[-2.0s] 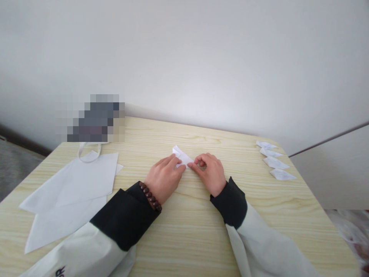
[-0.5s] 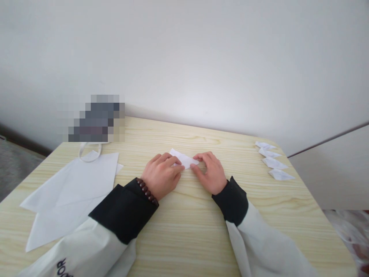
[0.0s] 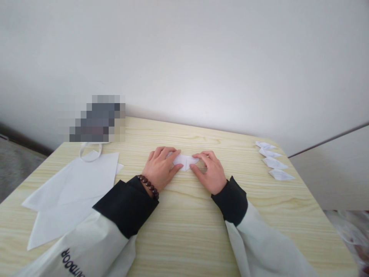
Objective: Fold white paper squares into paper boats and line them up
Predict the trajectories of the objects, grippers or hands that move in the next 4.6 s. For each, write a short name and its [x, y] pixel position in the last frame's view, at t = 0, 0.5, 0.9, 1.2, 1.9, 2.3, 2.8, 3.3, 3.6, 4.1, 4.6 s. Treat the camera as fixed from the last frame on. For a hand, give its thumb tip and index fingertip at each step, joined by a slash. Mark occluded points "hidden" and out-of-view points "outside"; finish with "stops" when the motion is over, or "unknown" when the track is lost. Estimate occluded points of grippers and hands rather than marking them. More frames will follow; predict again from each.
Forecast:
folded white paper: [185, 162] [186, 162] [186, 162] [186, 163] [186, 165] [185, 168] stops
left hand: [180, 163]/[181, 152] [183, 167]/[182, 156] [182, 167]/[183, 157] [183, 167]/[184, 157] [184, 169]/[185, 157] [184, 173]/[186, 162] [181, 166]/[184, 163] [180, 166]/[181, 167] [178, 170]/[182, 169] [169, 172]/[175, 170] [168, 172]/[173, 172]
right hand: [192, 165]/[192, 157] [191, 165]/[191, 157] [191, 165]/[191, 157] [191, 166]/[190, 157] [193, 165]/[191, 159] [192, 166]/[190, 162] [194, 167]/[190, 166] [200, 168]/[192, 168] [198, 171]/[191, 170] [202, 174]/[193, 170] [207, 174]/[197, 171]

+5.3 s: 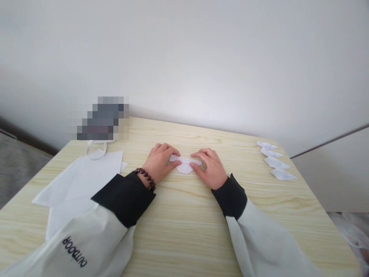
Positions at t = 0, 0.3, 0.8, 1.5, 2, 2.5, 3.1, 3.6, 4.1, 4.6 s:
left hand: [179, 161]/[179, 156] [180, 164]/[180, 158] [180, 168]/[184, 159] [184, 164]/[182, 162] [182, 158]/[182, 156] [180, 159]/[183, 162] [177, 161]/[180, 163] [176, 160]/[180, 162] [176, 157]/[178, 158] [177, 156]/[176, 157]
right hand: [192, 164]/[191, 157] [191, 167]/[192, 164] [191, 170]/[189, 163] [193, 165]/[193, 163] [198, 160]/[195, 160] [196, 163]/[193, 165] [198, 163]/[192, 163] [196, 163]/[192, 162] [195, 160]/[192, 157] [195, 159]/[191, 157]

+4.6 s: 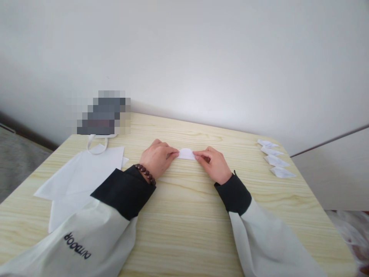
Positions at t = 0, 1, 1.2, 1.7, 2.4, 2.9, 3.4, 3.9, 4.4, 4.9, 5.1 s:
left hand: [178, 153]/[178, 154] [174, 155]/[191, 157] [179, 160]/[194, 163] [174, 159]/[193, 161] [168, 156]/[175, 160] [181, 155]/[179, 148] [181, 158]/[179, 153] [183, 158]/[182, 159] [183, 157]/[179, 159] [184, 159]/[179, 162] [183, 157]/[181, 155]
right hand: [196, 156]/[192, 154] [200, 156]/[192, 154] [199, 156]/[192, 154] [199, 156]/[191, 154] [199, 156]/[191, 154] [196, 157]/[191, 153] [193, 161]/[191, 159] [194, 160]/[196, 164] [199, 161]/[196, 162] stops

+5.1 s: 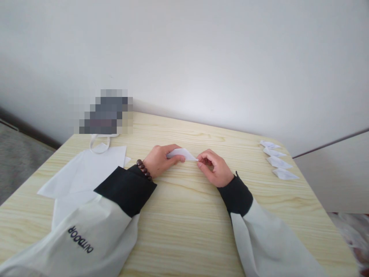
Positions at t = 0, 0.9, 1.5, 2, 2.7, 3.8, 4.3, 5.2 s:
folded white paper: [183, 154] [188, 159] [181, 155] [184, 166] [178, 173] [188, 157] stops
left hand: [185, 157]/[182, 155] [183, 156]/[183, 159] [186, 156]/[188, 154] [191, 170]/[192, 157] [190, 164]/[190, 163] [178, 156]/[188, 153] [179, 155]/[187, 154] [174, 154]/[185, 151]
right hand: [199, 163]/[198, 163] [196, 163]/[196, 160] [199, 161]/[192, 158] [200, 161]/[194, 156] [194, 165]/[192, 163] [197, 162]/[195, 163] [196, 161]/[193, 161] [198, 160]/[193, 161]

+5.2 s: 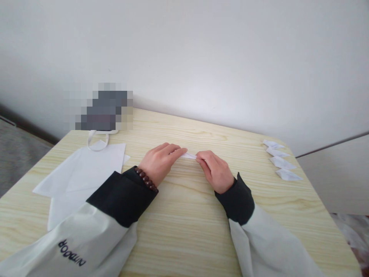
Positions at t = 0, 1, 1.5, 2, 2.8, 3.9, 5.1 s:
folded white paper: [188, 156] [188, 159] [186, 156] [182, 159] [179, 164] [179, 164] [182, 161]
left hand: [175, 154]/[186, 151] [179, 155]/[184, 157] [181, 157]/[183, 154] [191, 161]/[190, 161] [194, 163]/[191, 169] [194, 163]/[191, 166] [192, 163]/[189, 160]
right hand: [200, 160]/[195, 161] [200, 161]/[194, 161] [202, 159]/[199, 159] [199, 160]/[202, 156] [198, 166]/[193, 166] [197, 165]/[194, 170] [200, 163]/[198, 167]

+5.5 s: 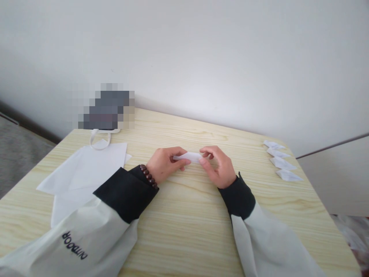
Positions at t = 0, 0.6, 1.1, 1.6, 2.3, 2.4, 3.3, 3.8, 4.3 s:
folded white paper: [189, 157] [197, 158] [197, 160] [198, 163] [201, 160] [199, 160] [200, 163] [197, 159] [191, 150]
left hand: [192, 161]/[189, 161] [190, 156]/[182, 153] [190, 157]/[187, 156] [188, 157]/[189, 159] [190, 152]/[187, 154] [188, 148]/[187, 154] [187, 157]/[186, 161] [189, 157]/[189, 154] [183, 149]/[181, 150]
right hand: [201, 160]/[201, 155] [200, 162]/[199, 162] [199, 163]/[197, 162] [200, 164]/[197, 164] [199, 162]/[200, 161] [199, 162]/[199, 161] [195, 163]/[195, 161] [196, 162]/[197, 155] [204, 156]/[201, 155]

